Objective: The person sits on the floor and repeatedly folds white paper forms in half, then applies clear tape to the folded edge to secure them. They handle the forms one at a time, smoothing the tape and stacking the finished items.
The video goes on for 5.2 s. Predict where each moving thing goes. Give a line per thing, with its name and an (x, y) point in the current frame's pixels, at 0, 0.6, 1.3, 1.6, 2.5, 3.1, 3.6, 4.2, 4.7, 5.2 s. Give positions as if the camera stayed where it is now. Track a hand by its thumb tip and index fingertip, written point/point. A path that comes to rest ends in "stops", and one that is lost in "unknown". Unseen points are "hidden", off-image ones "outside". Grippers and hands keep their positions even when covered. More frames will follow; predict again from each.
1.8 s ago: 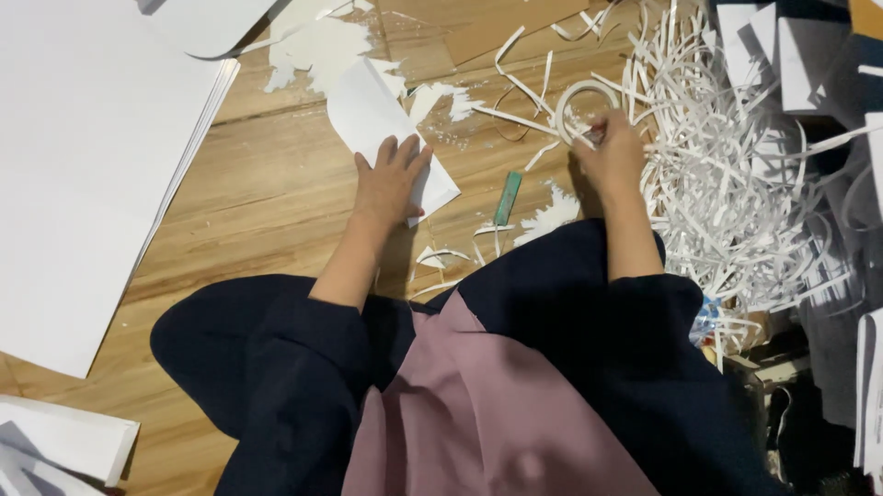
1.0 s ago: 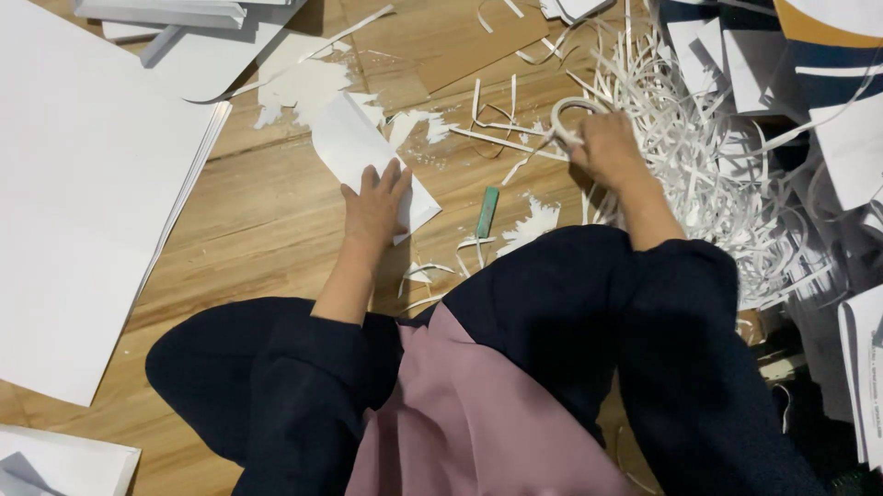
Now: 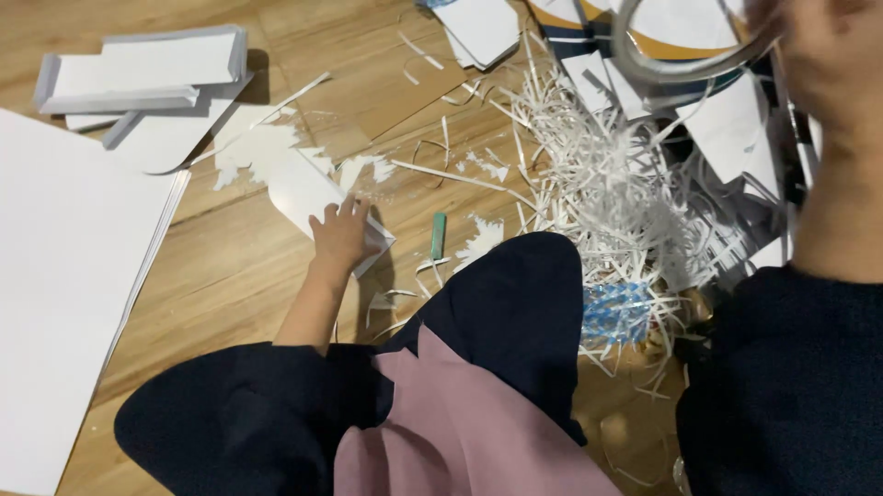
white tape roll: (694, 25) (429, 247) (379, 344) (370, 359) (210, 299) (221, 293) (227, 294) (226, 310) (352, 253) (377, 247)
bunch of white paper strips: (455, 175) (455, 175) (455, 175) (455, 175) (537, 92) hidden hidden hidden hidden hidden
left hand: (380, 235)/(371, 191) (366, 241)/(390, 279) (359, 337)/(340, 379) (356, 341)/(342, 395) (141, 310)/(189, 339) (164, 301)/(212, 313) (173, 299)/(221, 306) (169, 314)/(211, 316) (295, 282)/(342, 288) (407, 275)/(394, 268)
right hand: outside/(762, 21) (482, 212)/(468, 257) (392, 338)/(413, 366) (374, 353)/(389, 377) (544, 122)/(544, 117) (477, 249)/(477, 254) (408, 306)/(443, 264) (620, 161)/(640, 158) (391, 234)/(346, 239) (399, 224)/(379, 224)

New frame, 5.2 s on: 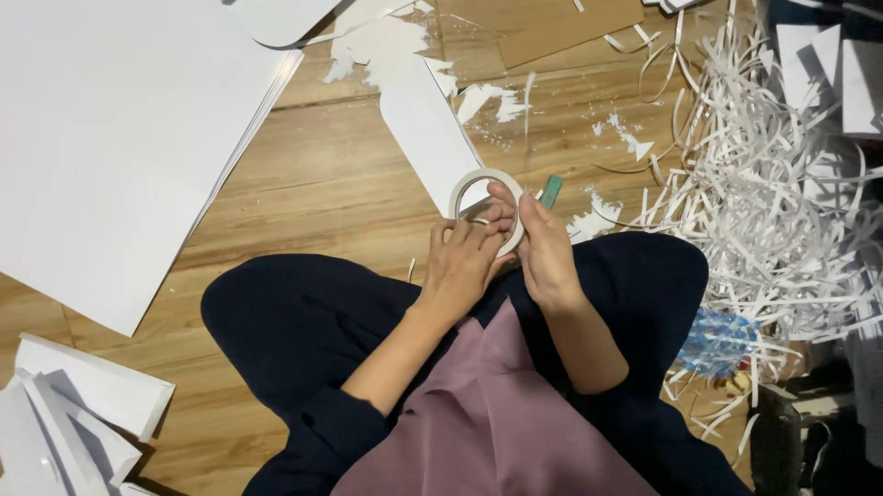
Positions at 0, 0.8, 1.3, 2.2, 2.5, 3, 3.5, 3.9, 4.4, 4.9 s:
white tape roll: (487, 212) (497, 238) (517, 242) (602, 220) (553, 224) (504, 227) (498, 230) (501, 234) (524, 228) (524, 217)
left hand: (513, 255)/(498, 241) (499, 240)/(503, 242) (510, 239)/(513, 221) (478, 215)/(491, 165) (458, 207)/(480, 166) (441, 219)/(477, 165) (445, 218)/(476, 165) (452, 216)/(477, 162) (457, 208)/(488, 179) (458, 205)/(488, 183)
right hand: (525, 196)/(495, 186) (517, 240)/(503, 229) (529, 234)/(528, 221) (588, 196)/(590, 190) (526, 201)/(532, 197) (466, 206)/(476, 207) (465, 206)/(473, 207) (469, 210)/(479, 210) (495, 203)/(499, 206) (493, 185)/(495, 191)

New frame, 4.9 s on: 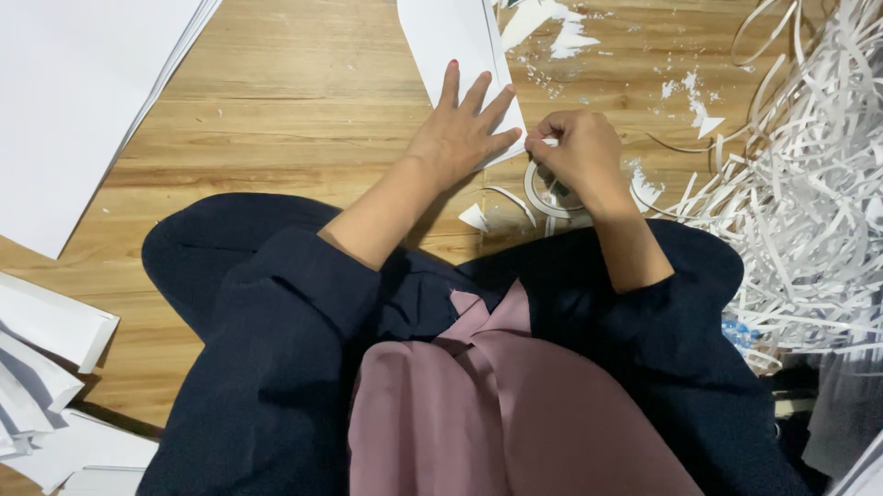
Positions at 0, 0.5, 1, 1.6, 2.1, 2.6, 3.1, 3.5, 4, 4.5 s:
white tape roll: (557, 186) (578, 173) (475, 217) (470, 218) (526, 205) (537, 188) (547, 181) (606, 160) (684, 133) (769, 103)
white folded paper form: (462, 69) (461, 68) (557, 110) (540, 82) (541, 81) (545, 78) (553, 73) (550, 72) (555, 77) (563, 76)
green cutter: (592, 162) (592, 162) (592, 162) (592, 162) (592, 162) (592, 162) (592, 162) (653, 114) (741, 45) hidden
left hand: (479, 155)/(521, 132) (471, 163)/(521, 132) (422, 92)/(439, 64) (458, 129)/(457, 132) (448, 115)/(453, 106) (448, 120)/(455, 108) (485, 145)/(450, 113) (481, 147)/(449, 123) (484, 148)/(464, 145) (483, 148)/(463, 143)
right hand: (529, 138)/(530, 147) (532, 128)/(539, 134) (480, 157)/(483, 160) (475, 157)/(474, 153) (496, 147)/(511, 158) (508, 132)/(519, 136) (506, 126)/(517, 134) (608, 117)/(617, 113) (656, 87)/(665, 88) (648, 68)/(653, 69)

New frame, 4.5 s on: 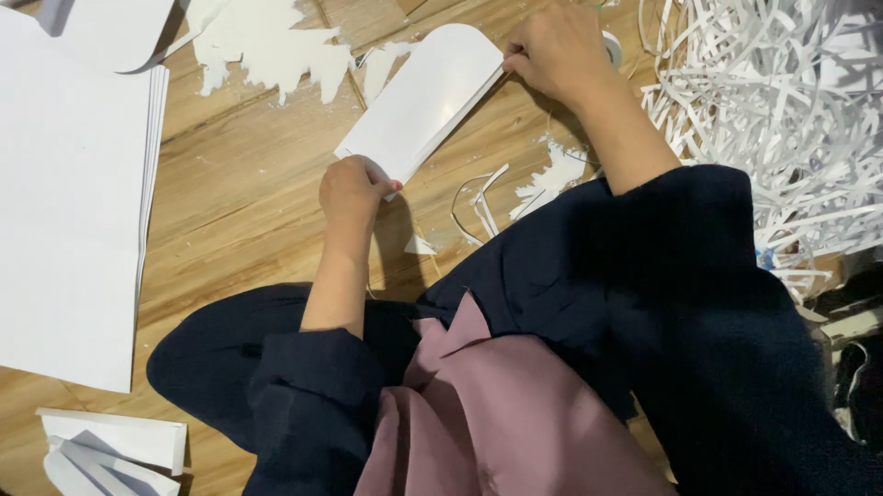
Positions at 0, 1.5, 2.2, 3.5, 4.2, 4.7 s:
white tape roll: (596, 52) (577, 74) (553, 102) stops
white folded paper form: (421, 107) (424, 117) (251, 161) hidden (122, 478) (122, 478)
green cutter: hidden (566, 22) (544, 24) (567, 5) stops
white folded paper form: hidden hidden hidden outside (343, 145) (413, 112)
left hand: (402, 188)/(382, 191) (511, 135)/(496, 74) (263, 197)/(235, 151) outside (375, 180)/(356, 156) (358, 198)/(322, 153)
right hand: (504, 60)/(510, 59) (499, 67)/(512, 63) (491, 39)/outside (501, 15)/(478, 23) (400, 170)/(401, 132) (397, 173)/(385, 167)

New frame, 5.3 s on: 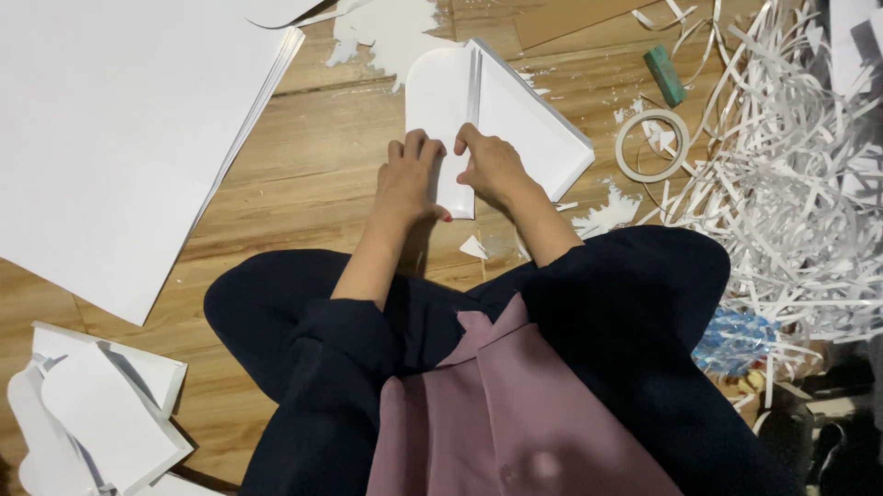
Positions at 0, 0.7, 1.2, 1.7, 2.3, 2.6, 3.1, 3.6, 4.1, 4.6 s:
white folded paper form: (533, 124) (533, 124) (533, 124) (533, 124) (530, 119) (515, 113) (565, 102) (536, 95) (532, 79) (544, 84)
white folded paper form: (440, 131) (422, 127) (417, 81) (338, 71) (386, 126) stops
white folded paper form: hidden hidden hidden outside (414, 10) stops
white folded paper form: hidden hidden hidden hidden hidden hidden (350, 18) (344, 77) stops
white folded paper form: hidden hidden hidden hidden hidden hidden hidden (541, 83) (340, 32) (340, 32)
left hand: (448, 220)/(441, 155) (431, 193)/(387, 166) (411, 153)/(382, 131) (325, 117)/(315, 117) (496, 173)/(463, 147) (477, 165)/(445, 124) (378, 53)/(314, 26) (471, 117)/(469, 110) (493, 126)/(462, 80) (379, 23)/(350, 3)
right hand: (462, 179)/(462, 151) (461, 169)/(468, 166) (455, 133)/(456, 119) outside (571, 143)/(582, 139) (536, 143)/(519, 133) (594, 128)/(575, 121) (557, 120)/(542, 110) (548, 104)/(537, 97) (561, 113)/(550, 109)

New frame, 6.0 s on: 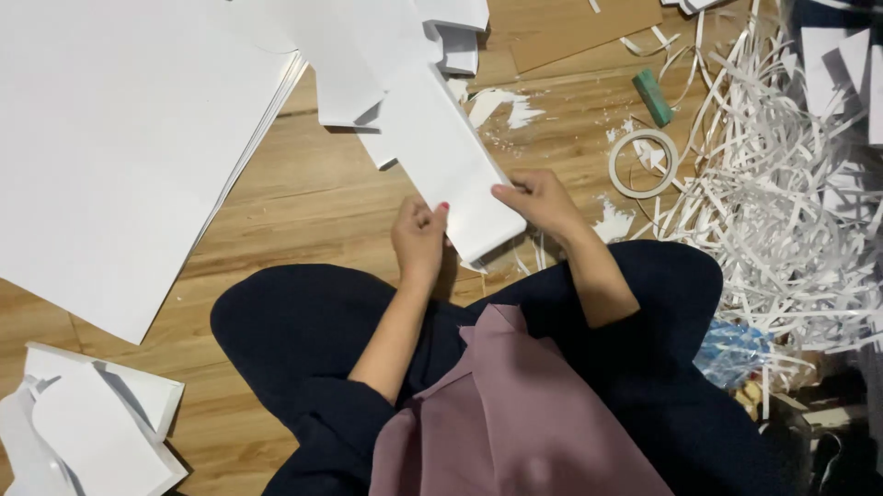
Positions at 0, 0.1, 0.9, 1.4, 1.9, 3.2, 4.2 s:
white tape roll: (643, 163) (643, 163) (643, 163) (643, 163) (643, 163) (509, 262) (485, 265)
white folded paper form: (453, 165) (476, 167) (453, 155) (469, 159) (493, 163) (484, 155) (483, 147)
left hand: (440, 203)/(422, 197) (461, 211)/(429, 179) (491, 233)/(490, 179) (470, 240)/(499, 194) (454, 220)/(500, 202) (471, 228)/(511, 185) (464, 222)/(510, 181)
right hand: (491, 191)/(490, 185) (517, 192)/(517, 178) (498, 231)/(499, 206) (486, 238)/(489, 228) (502, 179)/(517, 126) (497, 235)/(495, 235) (474, 233)/(473, 234)

